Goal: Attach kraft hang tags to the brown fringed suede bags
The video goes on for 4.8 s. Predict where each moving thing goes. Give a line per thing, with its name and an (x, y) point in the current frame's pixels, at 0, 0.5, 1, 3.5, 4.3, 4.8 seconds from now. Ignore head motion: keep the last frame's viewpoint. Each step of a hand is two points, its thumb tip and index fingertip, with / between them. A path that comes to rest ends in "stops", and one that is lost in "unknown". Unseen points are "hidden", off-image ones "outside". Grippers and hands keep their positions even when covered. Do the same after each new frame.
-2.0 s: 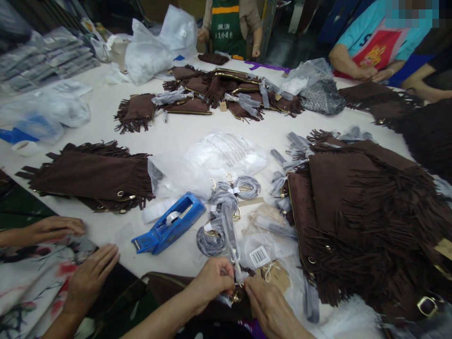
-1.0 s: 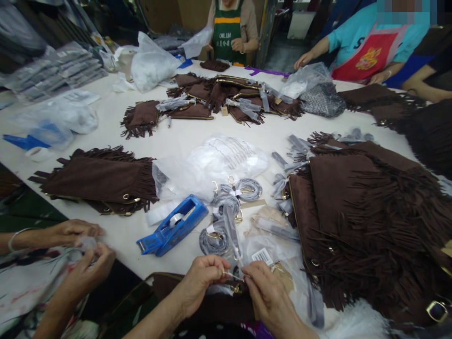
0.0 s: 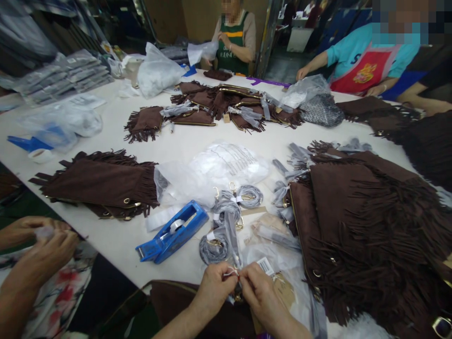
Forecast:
brown fringed suede bag: (194, 309) (200, 311) (202, 314) outside stops
brown fringed suede bag: (362, 219) (362, 219) (362, 219) (362, 219) (357, 193) (380, 217)
kraft hang tag with string: hidden (257, 308) (267, 327) hidden hidden hidden
right hand: (243, 277)/(240, 287) (257, 311)/(253, 290) (264, 319)/(261, 316) (316, 257)/(319, 241) (322, 204)/(322, 190) (376, 206)/(352, 194)

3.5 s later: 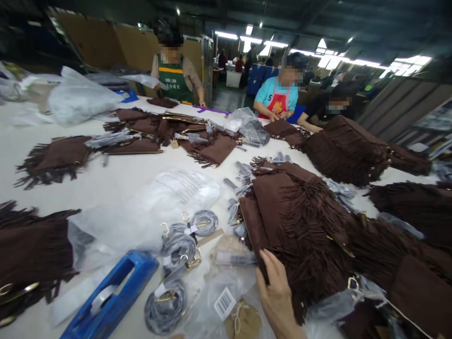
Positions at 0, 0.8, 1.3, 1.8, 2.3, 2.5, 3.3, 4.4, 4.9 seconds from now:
brown fringed suede bag: (293, 217) (286, 198) (297, 216) (190, 269) outside outside outside outside outside
kraft hang tag with string: hidden hidden hidden hidden hidden (237, 325) (249, 335) hidden outside
right hand: (264, 269)/(264, 253) (265, 213)/(263, 201) (289, 210)/(275, 204) outside/(249, 325) outside/(242, 323) outside/(229, 321) (263, 333)/(250, 316) outside/(211, 319) outside

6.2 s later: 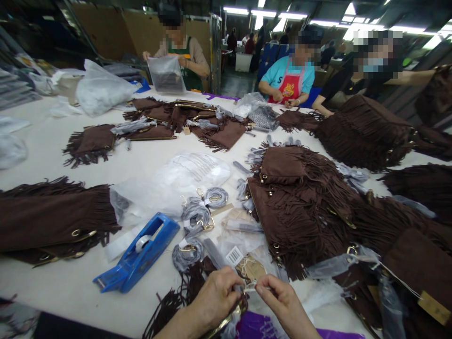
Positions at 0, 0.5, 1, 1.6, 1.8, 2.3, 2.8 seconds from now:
kraft hang tag with string: (253, 286) (247, 289) (246, 291) (231, 279) (231, 279) (233, 278) (238, 273)
left hand: (233, 296)/(246, 292) (229, 296)/(245, 290) (236, 295)/(237, 305) (221, 271)/(220, 275) (221, 270)/(222, 272) (229, 267)/(234, 277) (233, 277)/(230, 282)
right hand: (257, 285)/(260, 299) (246, 286)/(251, 301) (246, 286)/(251, 302) (235, 282)/(233, 293) (235, 279)/(235, 290) (238, 278)/(236, 289) (243, 272)/(243, 283)

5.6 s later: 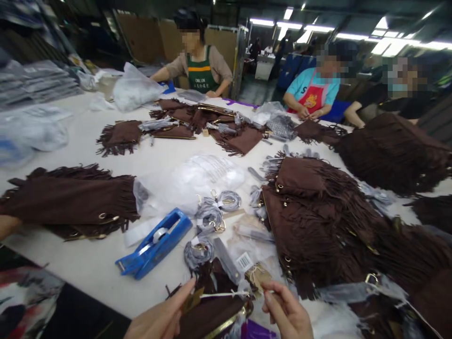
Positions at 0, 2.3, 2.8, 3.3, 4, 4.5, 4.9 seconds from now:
brown fringed suede bag: (215, 311) outside stops
brown fringed suede bag: (300, 228) (274, 231) (205, 262) (218, 292) (216, 298) stops
kraft hang tag with string: (192, 301) hidden outside outside hidden hidden hidden
kraft hang tag with string: hidden hidden hidden (256, 277) (279, 284) (274, 295) (268, 284)
right hand: (265, 291)/(261, 285) (293, 251)/(282, 237) unknown

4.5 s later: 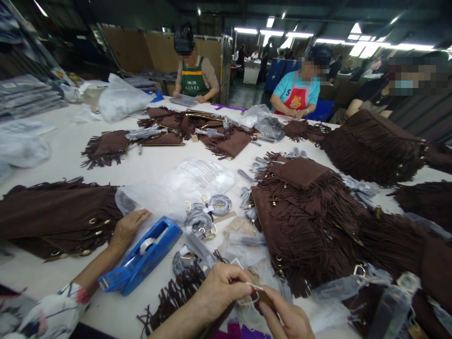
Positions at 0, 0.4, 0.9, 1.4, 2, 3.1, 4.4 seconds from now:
brown fringed suede bag: (194, 309) (194, 309) (194, 309) (197, 309) (202, 302) (196, 303) (195, 310)
kraft hang tag with string: (258, 298) (254, 288) (246, 286) (240, 289) (246, 289) (244, 304) (240, 310)
left hand: (255, 287)/(254, 294) (237, 258)/(238, 263) (236, 282)/(238, 280) (225, 305)/(232, 302) (224, 305)/(233, 293) (223, 312)/(224, 312) (227, 319)/(230, 306)

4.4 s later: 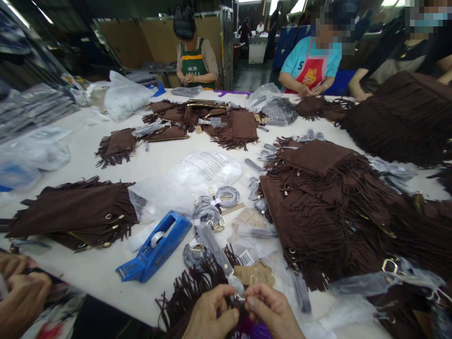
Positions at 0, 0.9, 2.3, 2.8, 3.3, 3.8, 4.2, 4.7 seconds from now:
brown fringed suede bag: (201, 306) (200, 310) (198, 317) (194, 318) (196, 312) (199, 313) (199, 315) (206, 321)
kraft hang tag with string: (250, 305) (244, 304) (243, 312) (227, 289) (226, 291) (228, 291) (233, 293) (262, 320)
left hand: (236, 314)/(240, 299) (227, 301)/(236, 305) (224, 306)/(222, 311) (223, 299)/(218, 296) (230, 296)/(228, 307) (225, 295)/(226, 304) (226, 305)/(230, 304) (223, 298)/(225, 298)
right hand: (247, 299)/(246, 303) (240, 297)/(240, 308) (242, 306)/(239, 315) (225, 282)/(228, 294) (224, 277)/(229, 287) (235, 297)/(232, 305) (239, 288)/(237, 295) (265, 332)/(252, 322)

